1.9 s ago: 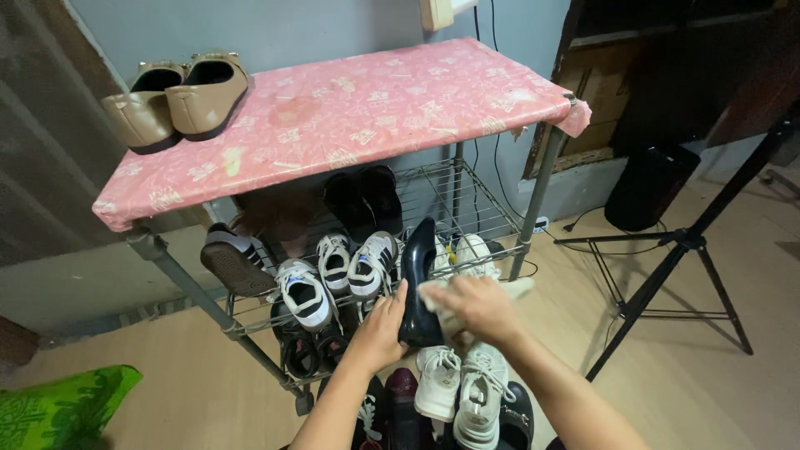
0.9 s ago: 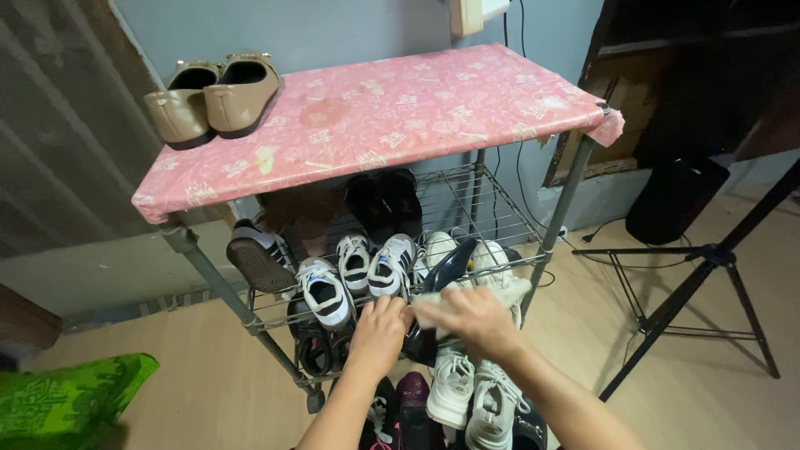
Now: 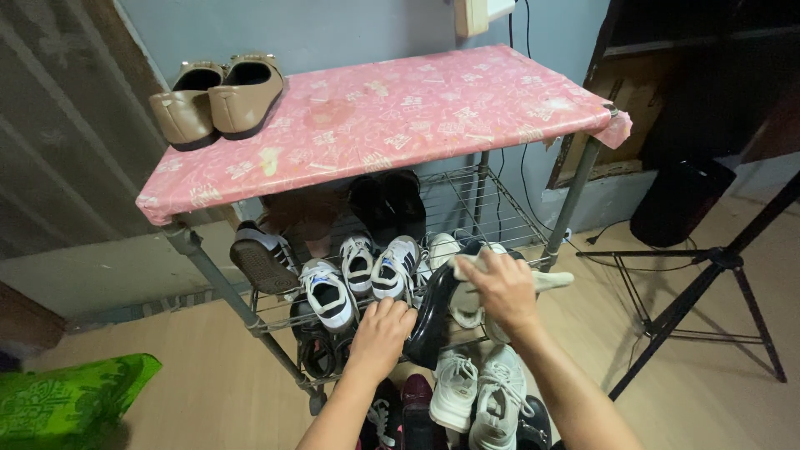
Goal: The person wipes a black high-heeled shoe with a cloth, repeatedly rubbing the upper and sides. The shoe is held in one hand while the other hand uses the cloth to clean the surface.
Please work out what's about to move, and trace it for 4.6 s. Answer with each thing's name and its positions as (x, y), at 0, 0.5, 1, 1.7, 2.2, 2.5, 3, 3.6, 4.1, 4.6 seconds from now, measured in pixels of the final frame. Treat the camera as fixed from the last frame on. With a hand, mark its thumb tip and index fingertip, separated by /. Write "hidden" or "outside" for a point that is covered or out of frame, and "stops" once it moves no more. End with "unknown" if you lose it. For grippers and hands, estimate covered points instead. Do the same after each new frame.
black high-heeled shoe: (438, 304) (432, 305) (438, 298) (439, 307) (443, 292) (441, 291) (408, 289) (389, 301) (445, 259) (456, 252)
beige cloth: (502, 278) (494, 279) (492, 293) (488, 302) (484, 311) (472, 324) (434, 346) (423, 355) (479, 332) (502, 300)
left hand: (398, 326)/(407, 322) (402, 323)/(406, 322) (397, 322)/(407, 316) (417, 344)/(408, 342) (434, 358)/(439, 336) (441, 354)/(442, 334) (420, 355)/(418, 320) (403, 360)/(395, 332) (449, 324)/(442, 291) (471, 321)/(454, 267)
right hand: (474, 267)/(459, 254) (458, 279)/(446, 261) (503, 270)/(485, 249) (494, 275)/(482, 249) (493, 289)/(487, 260) (477, 319)/(473, 274) (439, 340)/(425, 323) (426, 359)/(412, 325) (457, 337)/(464, 287) (469, 320)/(476, 295)

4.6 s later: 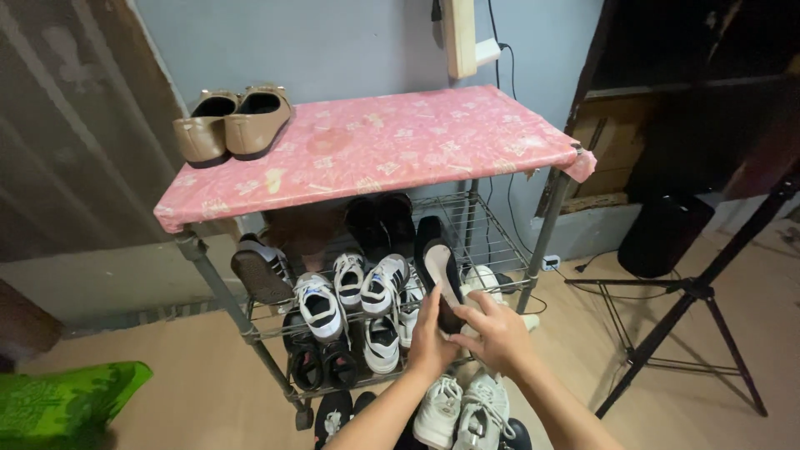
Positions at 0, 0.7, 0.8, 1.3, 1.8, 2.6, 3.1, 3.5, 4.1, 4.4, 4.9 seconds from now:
black high-heeled shoe: (439, 270) (370, 268) (339, 211) (293, 129) (306, 119) (312, 112) (308, 112) (313, 124) stops
beige cloth: (481, 318) (427, 274) (400, 229) (399, 165) (404, 179) (402, 179) (387, 164) (385, 172) (397, 372) (506, 412) outside
left hand: (453, 337)/(439, 284) (390, 381)/(351, 304) (364, 324)/(324, 242) (321, 180)/(290, 120) (325, 146)/(294, 120) (322, 140)/(297, 100) (318, 151)/(291, 111) (373, 190)/(377, 173) (400, 370)/(400, 378) (399, 414)/(393, 409) outside/(428, 445)
right hand: (450, 335)/(457, 311) (410, 276)/(418, 251) (389, 219)/(400, 201) (352, 123)/(350, 87) (351, 144)/(362, 128) (354, 139)/(367, 123) (357, 122)/(372, 95) (373, 189)/(387, 156) (389, 387)/(390, 362) (472, 414)/(471, 389) (501, 449)/(500, 431)

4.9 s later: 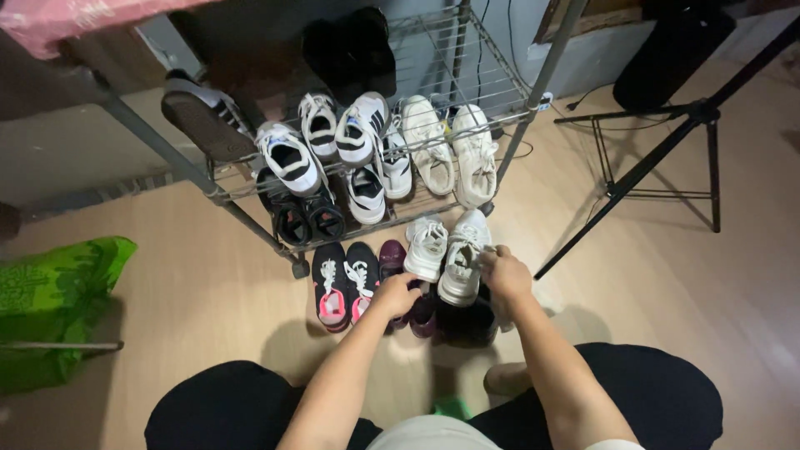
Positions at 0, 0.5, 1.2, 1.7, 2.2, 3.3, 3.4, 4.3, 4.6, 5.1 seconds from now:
black high-heeled shoe: hidden hidden (406, 286) (424, 216) (434, 208) (405, 211) (413, 201) (404, 206) (410, 194) (402, 200)
beige cloth: (502, 300) (490, 320) (487, 317) (469, 257) (473, 237) (447, 188) (447, 221) (475, 198) (452, 225) (474, 194)
white chunky sneaker: (464, 257) (461, 256) (458, 254) (433, 284) stops
left hand: (419, 290)/(417, 277) (425, 308)/(426, 292) (402, 254)/(397, 259) (412, 260)/(405, 263) (368, 225)/(357, 210) (397, 237)/(384, 223) (402, 240)/(382, 217) (399, 243)/(375, 208) stops
right hand: (483, 275)/(483, 260) (461, 294)/(456, 274) (455, 286)/(450, 263) (480, 210)/(489, 193) (482, 190)/(491, 179) (444, 167)/(438, 176) (408, 218)/(391, 214) (460, 190)/(454, 155) (405, 230)/(392, 212) (430, 202)/(421, 183)

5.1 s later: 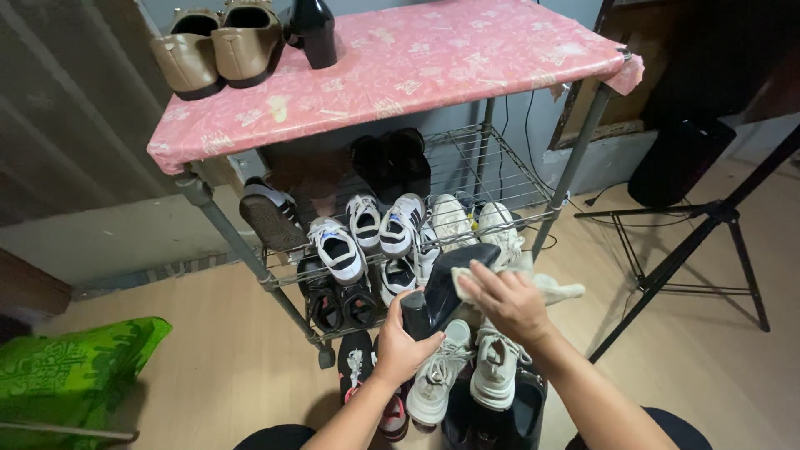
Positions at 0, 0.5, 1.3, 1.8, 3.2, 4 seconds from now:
beige cloth: (512, 286) (499, 282) (535, 277) (499, 269) (510, 274) (497, 299)
left hand: (440, 333)/(419, 292) (439, 328)/(417, 293) (425, 327)/(414, 297) (413, 323)/(413, 306) (417, 322)/(407, 300) (403, 313)/(376, 284)
right hand: (469, 293)/(461, 274) (486, 299)/(479, 256) (492, 273)/(490, 245) (486, 289)/(500, 243) (470, 280)/(458, 266) (495, 275)/(500, 239)

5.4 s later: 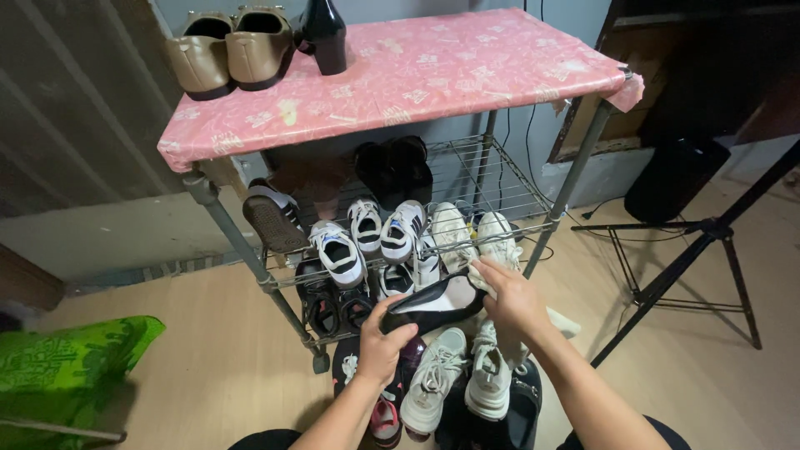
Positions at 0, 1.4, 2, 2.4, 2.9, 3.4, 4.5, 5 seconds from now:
black high-heeled shoe: (434, 304) (427, 293) (425, 284) (439, 280) (431, 277) (429, 272) (424, 284) (427, 272)
beige cloth: (502, 296) (504, 306) (462, 324) (446, 326) (487, 309) (425, 320) (495, 310) (448, 323)
left hand: (414, 327)/(407, 300) (403, 320)/(394, 294) (402, 312)/(391, 294) (426, 324)/(410, 293) (421, 324)/(401, 283) (406, 310)/(401, 286) (392, 313)/(393, 290) (420, 322)/(399, 278)
right hand: (493, 299)/(474, 262) (487, 287)/(480, 254) (457, 326)/(446, 284) (447, 338)/(431, 297) (438, 324)/(453, 270) (423, 335)/(411, 302) (485, 281)/(486, 247) (448, 324)/(437, 284)

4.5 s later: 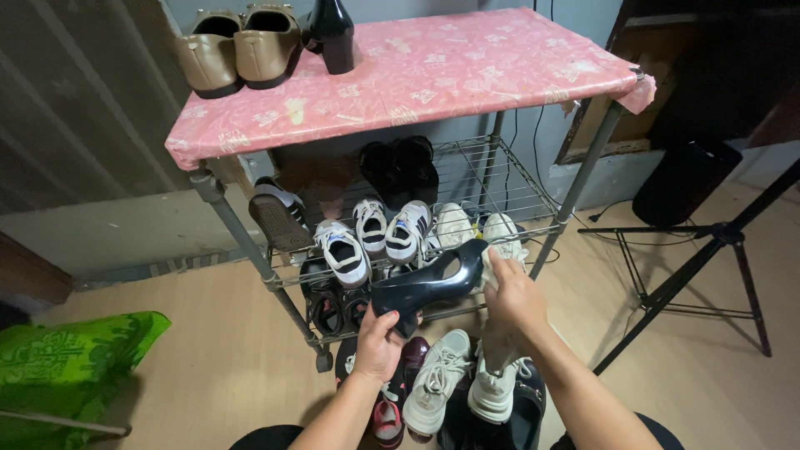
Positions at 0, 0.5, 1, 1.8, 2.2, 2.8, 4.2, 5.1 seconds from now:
black high-heeled shoe: (429, 285) (431, 273) (428, 269) (425, 270) (426, 267) (434, 279) (434, 298) (434, 287)
beige cloth: (500, 312) (452, 325) (477, 320) (471, 300) (462, 308) (476, 298) (493, 270) (498, 257)
left hand: (396, 314)/(397, 291) (424, 323)/(403, 279) (423, 316)/(402, 275) (425, 316)/(403, 275) (425, 316)/(399, 274) (432, 333)/(418, 284) (403, 332)/(438, 308) (422, 339)/(429, 303)
right hand: (490, 283)/(491, 249) (452, 326)/(441, 286) (466, 309)/(438, 282) (448, 301)/(439, 271) (435, 310)/(422, 291) (481, 284)/(466, 254) (466, 267)/(451, 237) (483, 253)/(467, 229)

